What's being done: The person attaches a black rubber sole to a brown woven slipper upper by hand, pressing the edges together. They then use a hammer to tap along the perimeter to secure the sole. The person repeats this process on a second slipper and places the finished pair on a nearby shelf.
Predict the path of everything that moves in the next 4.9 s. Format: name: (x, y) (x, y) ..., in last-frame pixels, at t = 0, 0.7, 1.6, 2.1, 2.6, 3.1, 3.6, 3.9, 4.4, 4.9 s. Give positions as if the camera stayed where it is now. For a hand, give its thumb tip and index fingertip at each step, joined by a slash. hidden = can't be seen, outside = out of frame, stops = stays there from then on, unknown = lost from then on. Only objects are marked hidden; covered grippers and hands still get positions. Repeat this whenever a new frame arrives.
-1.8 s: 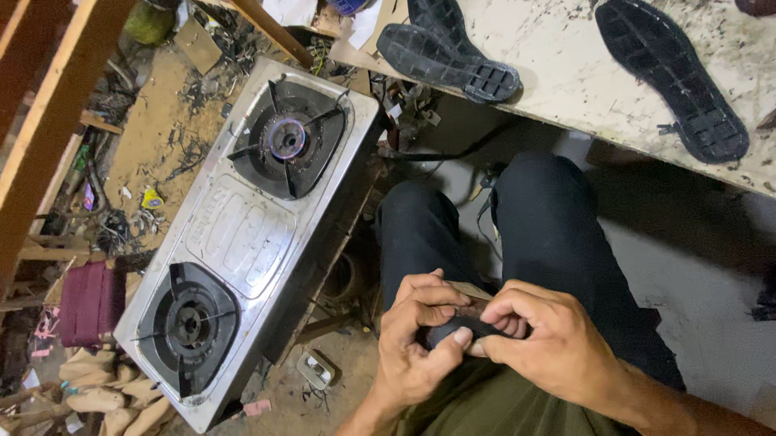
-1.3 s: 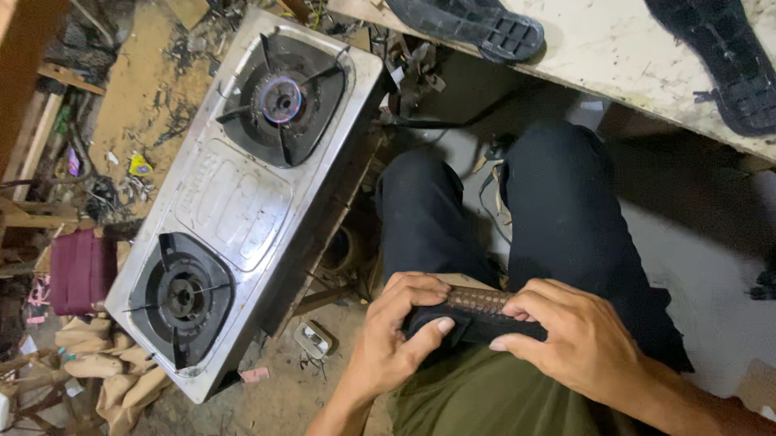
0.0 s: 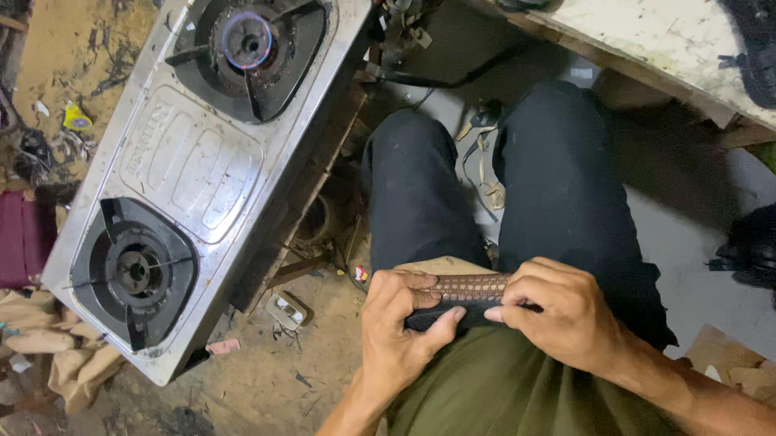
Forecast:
brown woven slipper with black sole: (463, 297) (485, 317) (503, 323) (509, 333) (520, 345) (505, 350) (507, 343) (464, 271) (504, 283) (494, 295)
left hand: (457, 315)/(431, 300) (480, 348)/(476, 285) (507, 352)/(501, 291) (494, 359)/(498, 310) (499, 375)/(509, 324) (513, 388)/(511, 333) (502, 370)/(509, 329) (409, 234)/(439, 184) (484, 252)/(442, 163) (422, 262)/(454, 170)
right hand: (489, 319)/(509, 311) (497, 338)/(502, 310) (511, 332)/(521, 314) (545, 353)/(551, 316) (545, 362)/(569, 350) (550, 362)/(549, 332) (536, 358)/(535, 334) (530, 285)/(514, 230) (549, 320)/(494, 251) (541, 313)/(499, 245)

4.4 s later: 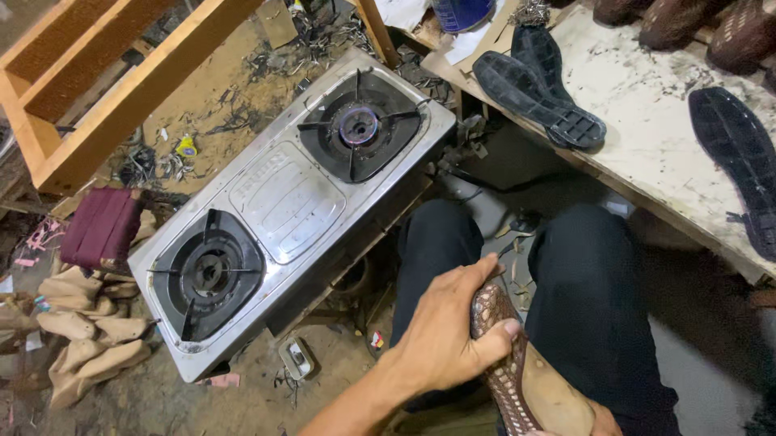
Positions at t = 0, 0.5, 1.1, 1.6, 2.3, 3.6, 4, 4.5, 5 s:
brown woven slipper with black sole: (524, 369) (515, 375) (520, 410) (523, 396) (521, 346) (534, 289) (563, 408) outside outside
hammer with white-wrapped handle: outside outside outside (670, 380) (630, 297) (658, 297) outside outside outside
left hand: (512, 331)/(489, 253) (465, 318)/(499, 260) (512, 290)/(527, 274) (536, 281)/(542, 288) (557, 312)/(541, 281) (567, 318)/(568, 253) outside/(594, 379) outside outside/(660, 423)
right hand: (562, 419)/(517, 346) (555, 408)/(523, 339) outside (628, 384)/(604, 355) (587, 352)/(582, 355) (602, 352)/(591, 332) outside/(614, 425) outside outside

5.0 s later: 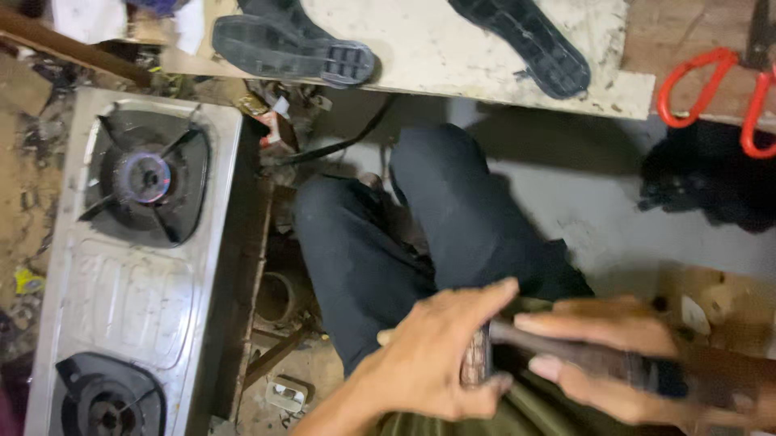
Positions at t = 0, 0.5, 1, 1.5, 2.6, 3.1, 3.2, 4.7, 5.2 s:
brown woven slipper with black sole: (473, 361) (473, 320) (501, 330) (421, 255) (425, 270) (421, 269) (428, 263) (384, 213) (397, 228)
hammer with white-wrapped handle: (618, 367) (587, 376) (627, 328) (545, 362) (520, 274) (548, 290) (536, 287) (508, 265) (508, 265)
left hand: (498, 387)/(508, 289) (488, 344)/(487, 238) outside/(536, 366) (409, 260)/(444, 258) (417, 286)/(457, 295) (405, 292)/(447, 279) (406, 297)/(435, 269) (394, 254)/(378, 218) (404, 271)/(396, 240)
right hand: (550, 367)/(530, 321) (544, 369)/(522, 326) (545, 312)/(536, 278) (507, 368)/(485, 340) (477, 292)/(471, 281) (522, 293)/(516, 250) (533, 296)/(514, 243) (401, 239)/(401, 222) (420, 248)/(413, 216)

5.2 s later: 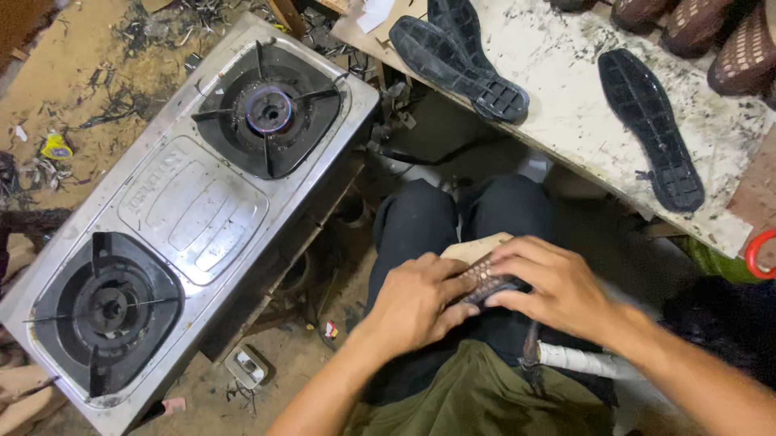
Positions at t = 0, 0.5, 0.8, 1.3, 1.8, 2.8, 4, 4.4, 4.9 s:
brown woven slipper with black sole: (481, 276) (473, 330) (484, 353) (482, 340) (478, 341) (465, 331) (466, 286) (467, 273) (469, 346)
hammer with white-wrapped handle: (567, 357) (567, 370) (601, 366) (585, 339) (590, 321) (574, 359) (584, 304) (582, 284) (593, 390)
left hand: (470, 316)/(472, 285) (518, 321)/(532, 266) (476, 288)/(465, 260) (488, 287)/(491, 273) (467, 287)/(475, 263) (471, 274)/(470, 260) (478, 265)/(474, 258) (483, 250)/(473, 241) (482, 391)/(467, 337)
right hand: (497, 303)/(504, 272) (556, 391)/(535, 351) (561, 361)/(564, 300) (537, 325)/(526, 315) (527, 317)/(516, 306) (519, 358)/(502, 355) (535, 299)/(519, 300) (523, 280)/(517, 286) (532, 392)/(515, 363)

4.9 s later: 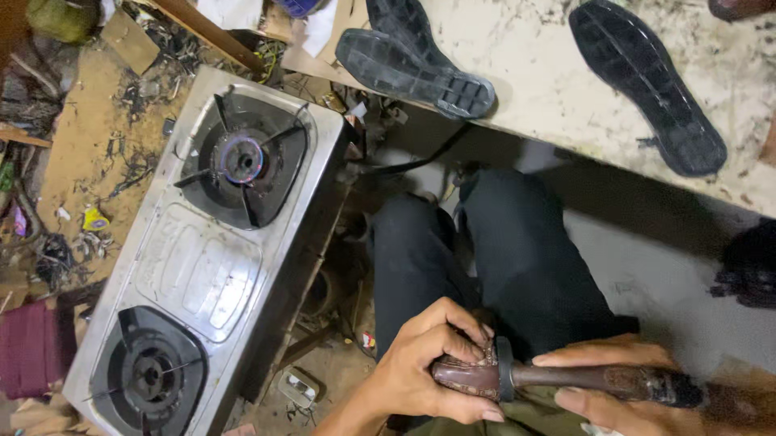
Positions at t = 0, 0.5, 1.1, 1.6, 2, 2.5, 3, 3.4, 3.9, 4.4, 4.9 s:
brown woven slipper with black sole: (475, 369) (491, 380) (484, 314) (485, 316) (481, 326) (477, 320) (455, 309) (452, 297) (453, 235) (465, 231) (469, 245)
hammer with white-wrapped handle: (637, 388) (566, 421) (650, 388) (624, 392) (630, 375) (605, 351) (608, 386) (595, 389) (549, 315) (515, 239) (577, 297)
left hand: (496, 417)/(471, 360) (491, 426)/(470, 372) (482, 330)/(490, 310) (488, 348)/(480, 317) (484, 358)/(473, 325) (481, 354)/(472, 321) (437, 356)/(430, 293) (440, 379)/(422, 319) (394, 246)/(387, 223) (417, 254)/(401, 234) (420, 267)/(403, 244)
right hand: (565, 398)/(545, 363) (513, 433)/(505, 339) (589, 375)/(571, 344) (559, 398)/(537, 375) (569, 378)/(556, 366) (544, 367)/(534, 365) (587, 402)/(576, 357) (596, 396)/(574, 345) (560, 342)/(543, 286) (540, 284)/(538, 234) (554, 318)/(533, 304)

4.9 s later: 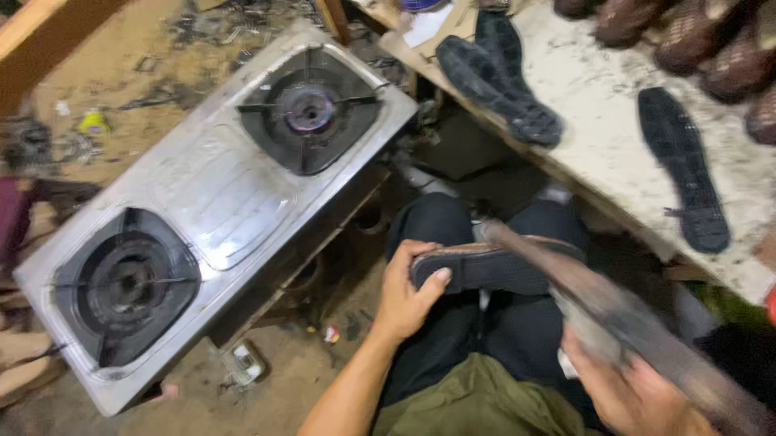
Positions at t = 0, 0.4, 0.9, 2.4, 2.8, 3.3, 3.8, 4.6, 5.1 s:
brown woven slipper with black sole: (495, 266) (491, 265) (493, 253) (499, 250) (499, 255) (500, 260) (507, 266) (504, 277) (507, 264)
hammer with white-wrapped handle: (600, 327) (608, 326) hidden (568, 316) (538, 297) (558, 307) (591, 323) (630, 310) (736, 395)
left hand: (445, 273)/(433, 249) (443, 270)/(430, 247) (439, 256)/(425, 238) (445, 251)/(442, 235) (445, 259)/(439, 242) (458, 285)/(440, 251) (477, 267)/(478, 245) (473, 306)/(478, 242) (486, 298)/(480, 232)
right hand: (571, 343)/(562, 323) (582, 334)/(584, 310) (585, 369)/(587, 339) (577, 348)/(592, 314) (532, 325)/(565, 335) (547, 338)/(560, 309) (556, 325)/(573, 314) (624, 334)/(620, 326) (667, 383)/(670, 357)

